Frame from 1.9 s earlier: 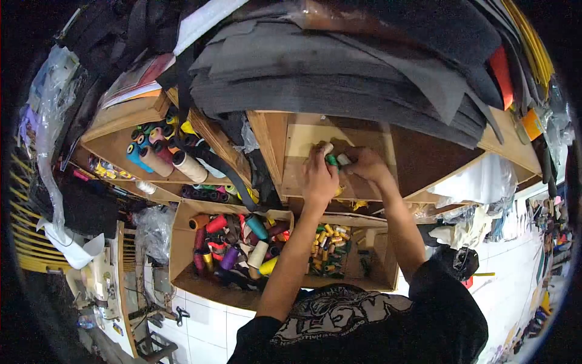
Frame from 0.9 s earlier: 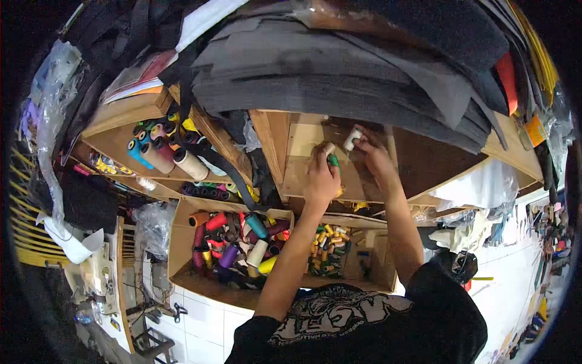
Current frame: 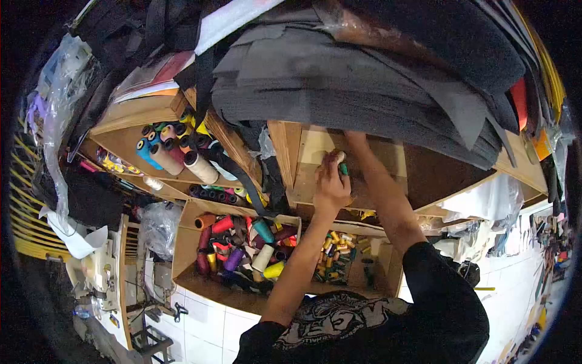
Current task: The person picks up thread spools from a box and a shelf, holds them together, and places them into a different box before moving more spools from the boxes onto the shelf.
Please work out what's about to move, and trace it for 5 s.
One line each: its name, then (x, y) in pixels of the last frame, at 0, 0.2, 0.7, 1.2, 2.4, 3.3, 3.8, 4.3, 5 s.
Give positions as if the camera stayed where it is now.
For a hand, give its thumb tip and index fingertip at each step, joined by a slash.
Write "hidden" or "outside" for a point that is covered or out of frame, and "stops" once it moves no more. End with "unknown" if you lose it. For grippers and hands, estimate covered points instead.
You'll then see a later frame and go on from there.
left hand: (342, 173)/(337, 155) (343, 175)/(336, 157) (344, 173)/(339, 155) (341, 174)/(328, 153) (331, 170)/(322, 148) stops
right hand: (340, 114)/(339, 110) (339, 115)/(338, 113) (340, 118)/(343, 108) (341, 162)/(334, 153) (353, 120)/(353, 115) (341, 124)/(346, 116) (345, 158)/(347, 146) (370, 115)/(373, 110) (368, 109)/(371, 103)

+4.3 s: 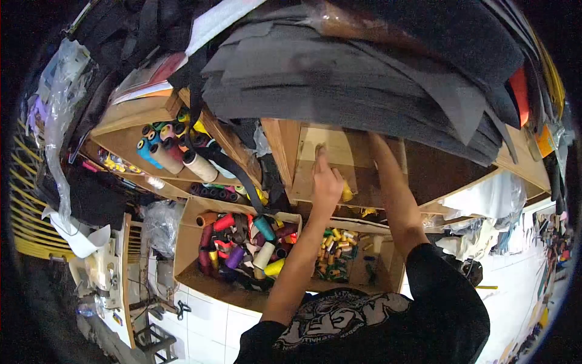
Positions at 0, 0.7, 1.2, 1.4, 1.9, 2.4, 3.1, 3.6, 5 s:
left hand: (330, 167)/(320, 146) (332, 168)/(321, 147) (331, 169)/(321, 147) (332, 169)/(321, 147) (323, 165)/(314, 146) (321, 165)/(319, 149) (323, 166)/(319, 147) (326, 164)/(322, 149) (340, 240)/(335, 239)
right hand: (369, 111)/(373, 106) (367, 105)/(371, 100) (350, 107)/(355, 101) (349, 108)/(355, 102) (342, 185)/(349, 175) (368, 121)/(373, 114) (362, 108)/(369, 103) (374, 199)/(365, 195) (337, 241)/(335, 244)

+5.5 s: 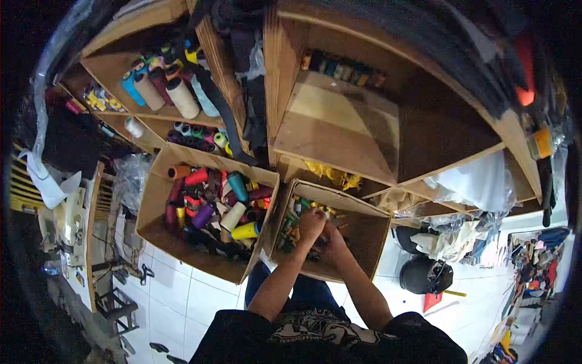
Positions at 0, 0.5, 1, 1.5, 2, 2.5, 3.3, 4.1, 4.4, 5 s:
dark teal thread spool: hidden hidden (387, 139) (381, 129) (374, 119) stops
dark green thread spool: hidden hidden hidden hidden (396, 121) (382, 100) (377, 100) hidden hidden hidden
left hand: (324, 214)/(319, 213) (377, 129)/(374, 126) (345, 111)/(342, 103) (321, 108)/(317, 99) (318, 117)/(316, 102) stops
right hand: (323, 225)/(316, 223) (371, 148)/(376, 143) (355, 130)/(367, 124) (360, 127)/(374, 121) (401, 121)/(403, 119) (392, 83)/(398, 78) (390, 74)/(389, 75) (394, 96)/(391, 93) (390, 75)/(393, 70) (383, 86)/(387, 85)

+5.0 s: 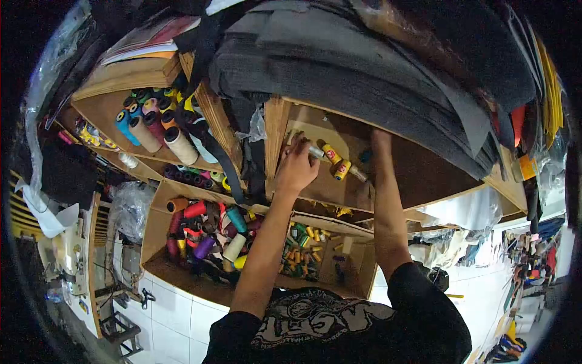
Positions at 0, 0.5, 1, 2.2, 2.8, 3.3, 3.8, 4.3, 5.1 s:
beige thread spool: (358, 174) (358, 174) (358, 174) (358, 174) (358, 174) (358, 174) (358, 174) (358, 174) (344, 129)
right hand: (373, 118)/(376, 115) (364, 115)/(369, 109) (364, 117)/(369, 109) (369, 115)/(377, 110) (369, 115)/(379, 109) (370, 114)/(380, 108) (372, 114)/(381, 109) (370, 123)/(379, 117) (349, 138)/(351, 127)

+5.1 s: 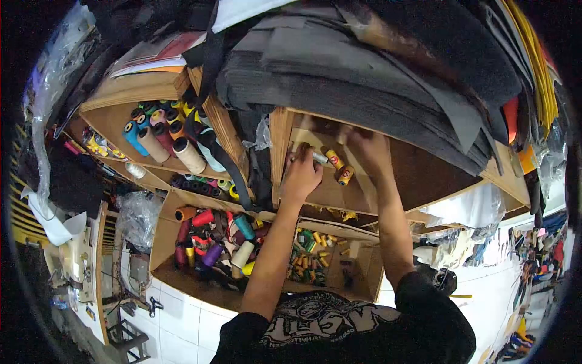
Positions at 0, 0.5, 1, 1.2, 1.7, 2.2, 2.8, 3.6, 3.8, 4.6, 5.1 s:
yellow labelled thread spool: (334, 158) (334, 158) hidden hidden hidden (329, 140) (300, 121) hidden hidden (298, 118) (298, 118)
right hand: (351, 144)/(353, 133) (310, 116)/(314, 104) (303, 120)/(307, 103) (303, 115)/(308, 101) (302, 118)/(307, 104) (327, 154)/(331, 132) (307, 122)/(318, 110) (303, 126)/(307, 111) (301, 123)/(306, 107) (344, 168)/(349, 171) (338, 167)/(339, 162)

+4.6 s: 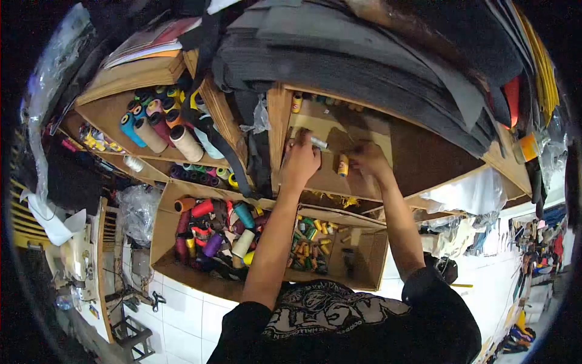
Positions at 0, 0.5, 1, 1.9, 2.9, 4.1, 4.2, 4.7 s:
yellow labelled thread spool: (343, 165) (341, 160) (302, 106) hidden (297, 108) stops
right hand: (344, 153)/(349, 156) (338, 151)/(339, 147) (301, 108)/(305, 98) (299, 112)/(304, 101) (323, 150)/(324, 141) (302, 105)/(311, 95) (302, 105)/(311, 94) (317, 149)/(322, 139)

